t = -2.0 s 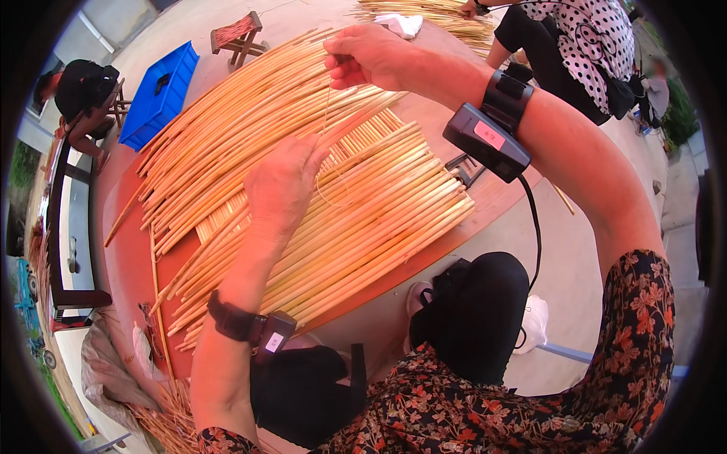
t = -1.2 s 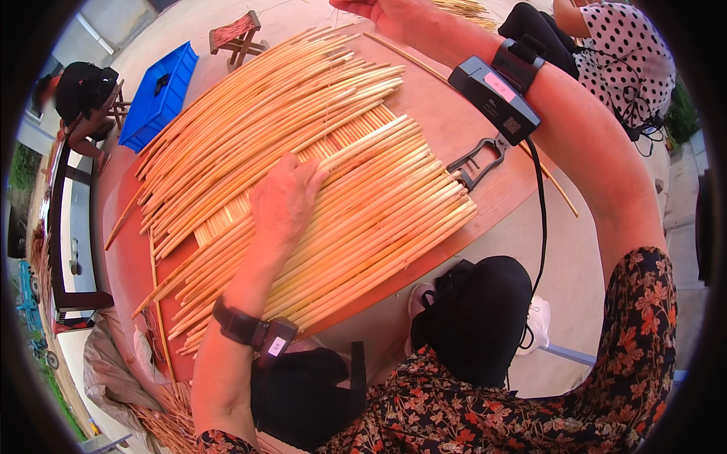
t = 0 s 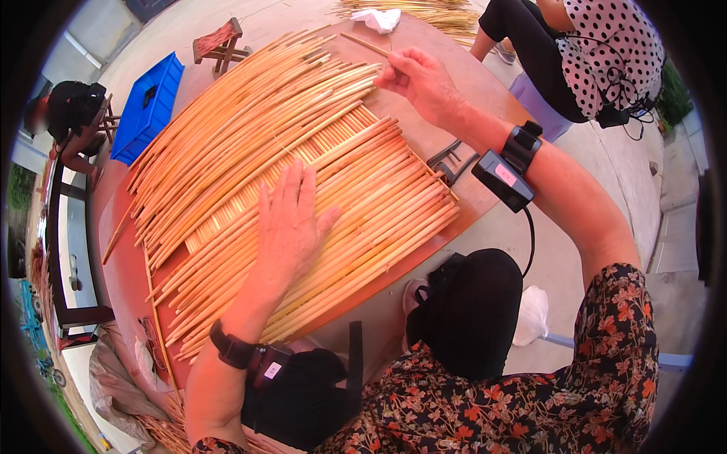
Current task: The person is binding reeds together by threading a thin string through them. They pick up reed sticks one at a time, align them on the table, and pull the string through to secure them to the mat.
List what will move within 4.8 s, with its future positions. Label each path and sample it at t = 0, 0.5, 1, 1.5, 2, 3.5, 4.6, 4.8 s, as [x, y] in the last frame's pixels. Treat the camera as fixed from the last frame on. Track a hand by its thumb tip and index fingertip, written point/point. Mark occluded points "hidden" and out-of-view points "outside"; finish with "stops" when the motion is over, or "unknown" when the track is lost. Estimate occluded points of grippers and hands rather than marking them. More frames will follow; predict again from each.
thin binding string: [307, 117] [307, 126] [310, 127] [329, 96] [314, 100] [311, 214] [309, 213] [334, 181]
right hand: [390, 53]/[389, 59] [380, 80]/[377, 88] [377, 78]/[374, 86] outside outside [309, 344]/[314, 328] [333, 277]/[336, 270] [325, 279]/[329, 270]

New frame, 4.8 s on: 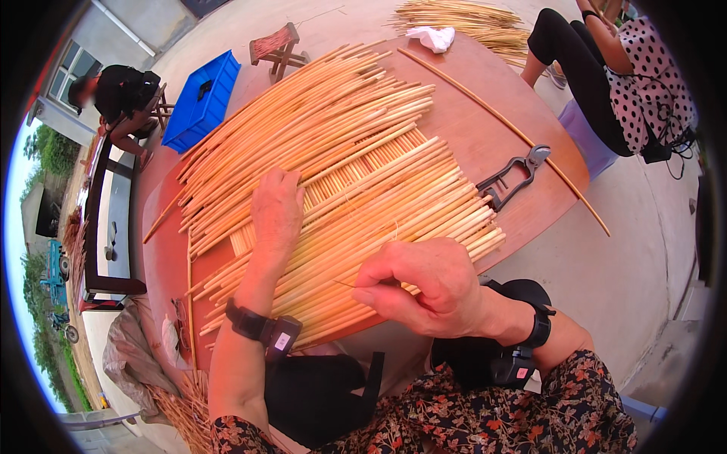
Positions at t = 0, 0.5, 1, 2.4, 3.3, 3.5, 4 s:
thin binding string: [381, 207] [391, 208] [367, 200] hidden hidden hidden hidden
long pale reed stick: hidden hidden [292, 90] [371, 194] [332, 144] [331, 155] [367, 202]
long pale reed stick: hidden hidden [306, 95] [350, 205] [217, 263] [191, 312] [323, 206]
left hand: [301, 191]/[297, 176] [291, 190]/[295, 182] [242, 133]/[249, 96] [270, 219]/[282, 207] [92, 287]/[99, 237] [56, 345]/[47, 281] [316, 216]/[315, 189]
right hand: [360, 295]/[365, 288] [353, 273]/[343, 261] [362, 237]/[354, 234] [386, 184]/[370, 179] [439, 146]/[418, 140] [434, 148]/[413, 143] [370, 202]/[355, 197]

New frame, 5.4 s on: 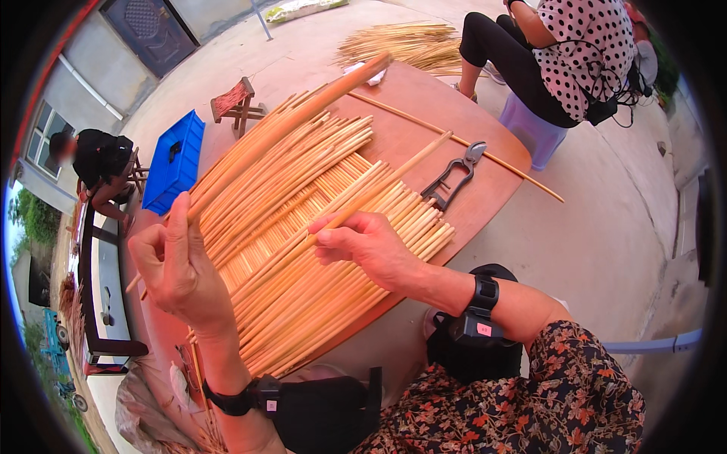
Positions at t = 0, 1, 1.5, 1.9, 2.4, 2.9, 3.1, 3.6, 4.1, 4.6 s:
long pale reed stick: [329, 225] [326, 203] [317, 209] [309, 228] [292, 259] [280, 255] [278, 251] [297, 234] stops
long pale reed stick: [233, 162] [292, 198] [293, 219] [303, 240] [279, 261] [268, 258] [268, 253] [288, 232] [294, 231] [294, 227]
left hand: [190, 217]/[182, 200] [247, 226]/[246, 214] [260, 238]/[266, 224] [282, 272]/[293, 259] [283, 260]/[292, 236] [258, 257]/[273, 244] [250, 256]/[265, 246] [243, 254]/[256, 245] [252, 255]/[260, 245] [249, 254]/[254, 244]
right hand: [323, 233]/[312, 230] [357, 179]/[346, 182] [357, 179]/[351, 183] [369, 172]/[364, 176] [344, 209]/[343, 213] [360, 181]/[354, 195] [355, 186]/[348, 196] [349, 186]/[336, 192] [339, 198]/[325, 200] [337, 203]/[322, 198]

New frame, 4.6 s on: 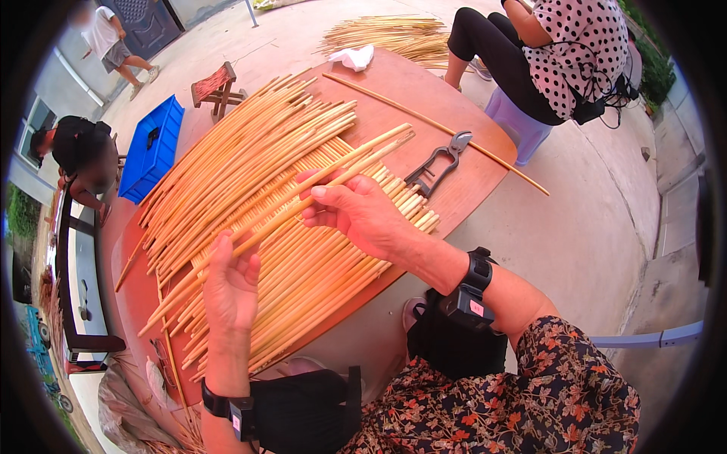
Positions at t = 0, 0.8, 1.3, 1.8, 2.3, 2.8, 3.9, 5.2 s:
thin binding string: hidden hidden hidden [305, 223] [305, 221] [302, 208] stops
long pale reed stick: [278, 221] [277, 220] [279, 219] [243, 247] [239, 245] [240, 226] [276, 203] [252, 224]
long pale reed stick: [270, 211] [269, 215] [271, 215] [231, 250] [228, 247] [227, 221] [268, 197] [239, 222]
left hand: [223, 241]/[228, 230] [219, 242]/[233, 235] [227, 239]/[235, 235] [230, 234]/[245, 227] [226, 236]/[238, 226] [206, 238]/[215, 221] [206, 243]/[214, 227] [202, 238]/[222, 222]
right hand: [317, 185]/[301, 180] [324, 176]/[316, 173] [328, 177]/[322, 172] [347, 160]/[345, 158] [350, 156]/[347, 156] [362, 146]/[356, 147] [348, 150]/[347, 150] [354, 154]/[349, 152]

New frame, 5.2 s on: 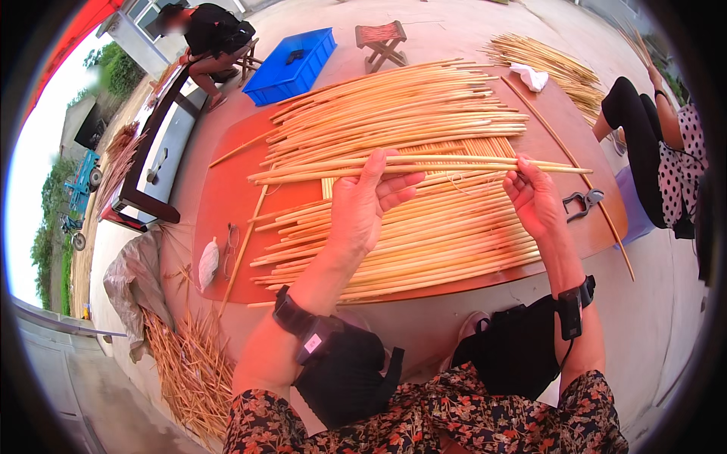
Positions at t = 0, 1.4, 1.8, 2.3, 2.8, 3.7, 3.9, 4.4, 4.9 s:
thin binding string: [460, 185] [462, 187] [466, 189] [471, 191] [476, 193] hidden hidden hidden hidden
long pale reed stick: [420, 168] [460, 167] [448, 192] [460, 195] [455, 189] [438, 195] [434, 193] [422, 185] [407, 190]
long pale reed stick: [409, 160] [451, 164] [438, 186] [452, 191] [445, 184] [429, 190] [424, 189] [412, 180] [396, 185]
left hand: [380, 153]/[398, 151] [409, 172]/[405, 165] [408, 197]/[403, 216] [422, 203]/[412, 228] [413, 202]/[410, 213] [413, 198]/[383, 220] [411, 199]/[378, 220] [428, 203]/[429, 175] [433, 200]/[432, 176]
right hand: [524, 159]/[519, 156] [520, 156]/[515, 157] [513, 160]/[507, 160] [500, 166]/[494, 167] [513, 157]/[505, 162] [522, 155]/[516, 160] [521, 156]/[515, 159] [528, 157]/[523, 159] [530, 159]/[525, 161]

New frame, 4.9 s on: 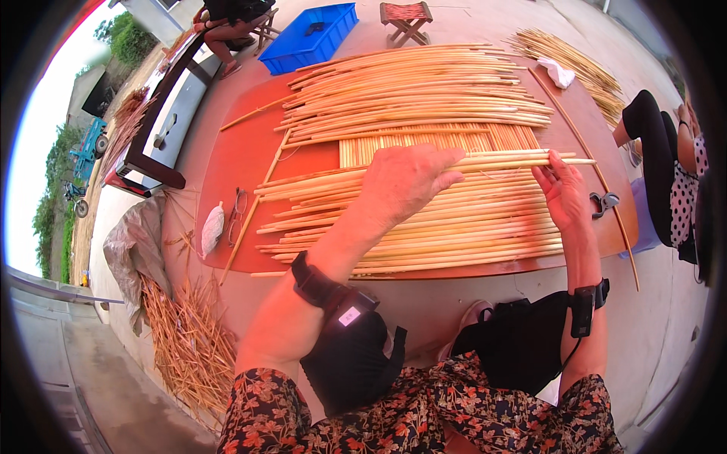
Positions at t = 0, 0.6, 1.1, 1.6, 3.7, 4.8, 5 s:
long pale reed stick: [429, 167] [439, 136] [445, 137] [445, 139] [455, 151] [437, 142] [438, 143]
long pale reed stick: [418, 160] [428, 127] [431, 126] [431, 131] [444, 142] [425, 132] [424, 134]
left hand: [458, 179]/[458, 155] [470, 188]/[467, 181] [392, 118]/[406, 117] [393, 120]/[404, 120] [389, 130]/[394, 126] [379, 120]/[397, 121] [373, 118]/[390, 122]

